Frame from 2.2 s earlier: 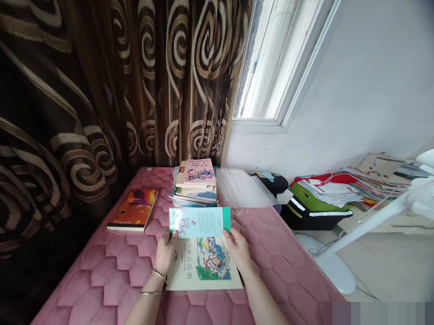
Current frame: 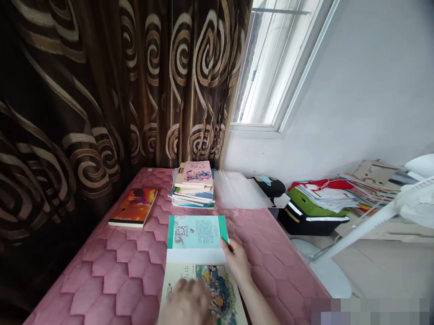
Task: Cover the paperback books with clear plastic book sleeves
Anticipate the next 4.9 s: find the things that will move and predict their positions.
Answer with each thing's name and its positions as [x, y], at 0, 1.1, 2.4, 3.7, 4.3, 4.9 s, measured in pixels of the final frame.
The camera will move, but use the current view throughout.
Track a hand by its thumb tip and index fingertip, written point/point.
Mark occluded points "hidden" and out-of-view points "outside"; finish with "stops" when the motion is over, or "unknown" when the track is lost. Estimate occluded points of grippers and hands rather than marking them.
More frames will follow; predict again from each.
left hand: [202, 301]/[206, 294] [173, 240]/[173, 232] [199, 238]/[199, 222] [200, 239]/[198, 223] [181, 254]/[180, 240] [180, 255]/[181, 243]
right hand: [221, 238]/[220, 245] [221, 238]/[222, 232] [191, 232]/[198, 221] [194, 233]/[200, 223] [205, 234]/[214, 224] [171, 219]/[182, 219]

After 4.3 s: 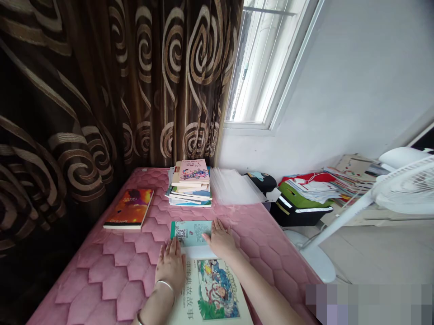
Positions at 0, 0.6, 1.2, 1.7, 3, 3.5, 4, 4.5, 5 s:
left hand: [181, 255]/[179, 241] [181, 255]/[180, 243] [181, 254]/[181, 244] [181, 254]/[181, 244] [192, 252]/[193, 238] [221, 246]/[216, 234] [221, 246]/[218, 238] stops
right hand: [204, 232]/[212, 222] [169, 219]/[180, 220] [169, 229]/[179, 225] [169, 237]/[177, 236] [216, 244]/[214, 240] [218, 232]/[222, 232] [216, 221]/[220, 223] [215, 221]/[221, 223] [220, 233]/[223, 234]

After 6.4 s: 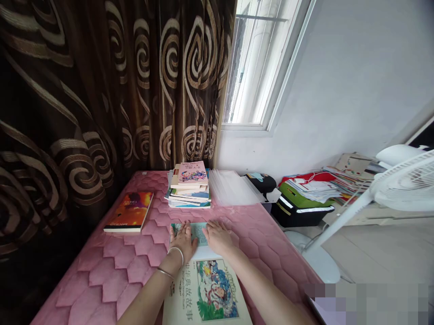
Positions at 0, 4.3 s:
green paperback book: [201, 270] [210, 251]
clear plastic book sleeve: [197, 236] [196, 246]
right hand: [203, 228]/[202, 226] [194, 234]/[187, 226]

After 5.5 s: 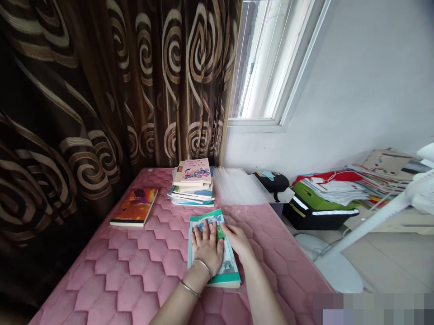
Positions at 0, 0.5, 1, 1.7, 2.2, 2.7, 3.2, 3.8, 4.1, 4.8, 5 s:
green paperback book: [212, 247] [212, 250] [207, 249] [202, 248] [201, 249] [200, 249] stops
clear plastic book sleeve: [212, 245] [214, 248] [209, 247] [204, 247] [203, 247] [202, 248] [201, 246] stops
left hand: [220, 241]/[214, 223] [213, 242]/[207, 226] [185, 235]/[185, 224] [209, 228]/[205, 216] [198, 243]/[194, 226] [196, 275]/[198, 251] [185, 274]/[189, 251] [202, 234]/[200, 220] [189, 229]/[187, 215] [188, 230]/[187, 215] [193, 232]/[190, 218]
right hand: [222, 222]/[217, 230] [223, 229]/[228, 234] [221, 227]/[223, 228] [215, 231]/[212, 222] [215, 231]/[212, 223] [215, 231]/[212, 222] [191, 263]/[190, 244] [205, 268]/[207, 247] [203, 267]/[206, 246] [201, 231]/[208, 221] [202, 249]/[205, 234]

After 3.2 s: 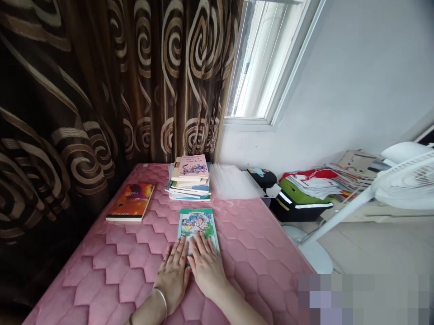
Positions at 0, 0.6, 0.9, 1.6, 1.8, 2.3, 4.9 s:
clear plastic book sleeve: [200, 237] [200, 238] [199, 237] [200, 238] [198, 237] [199, 238] [187, 243]
left hand: [186, 264]/[189, 243] [200, 226]/[198, 214] [188, 222]/[185, 209] [187, 223]/[185, 209] [191, 225]/[188, 212] [186, 261]/[191, 241] [183, 234]/[185, 237]
right hand: [191, 254]/[190, 236] [204, 257]/[206, 239] [203, 256]/[205, 238] [200, 224]/[205, 214] [201, 241]/[204, 226] [195, 245]/[196, 230] unknown

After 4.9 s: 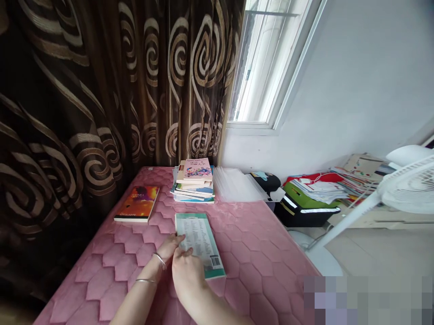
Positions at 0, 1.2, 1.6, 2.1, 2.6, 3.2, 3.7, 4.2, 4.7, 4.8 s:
green paperback book: [198, 243] [205, 237] stops
clear plastic book sleeve: [192, 243] [205, 244] [205, 244] [203, 211] [198, 198] stops
left hand: [188, 234]/[190, 237] [176, 253]/[180, 246] [185, 254]/[190, 250] [182, 230]/[176, 220] [183, 231]/[177, 221] [183, 231]/[178, 221] [188, 250]/[188, 234] [183, 258]/[189, 242] [183, 256]/[188, 243] [185, 254]/[188, 244]

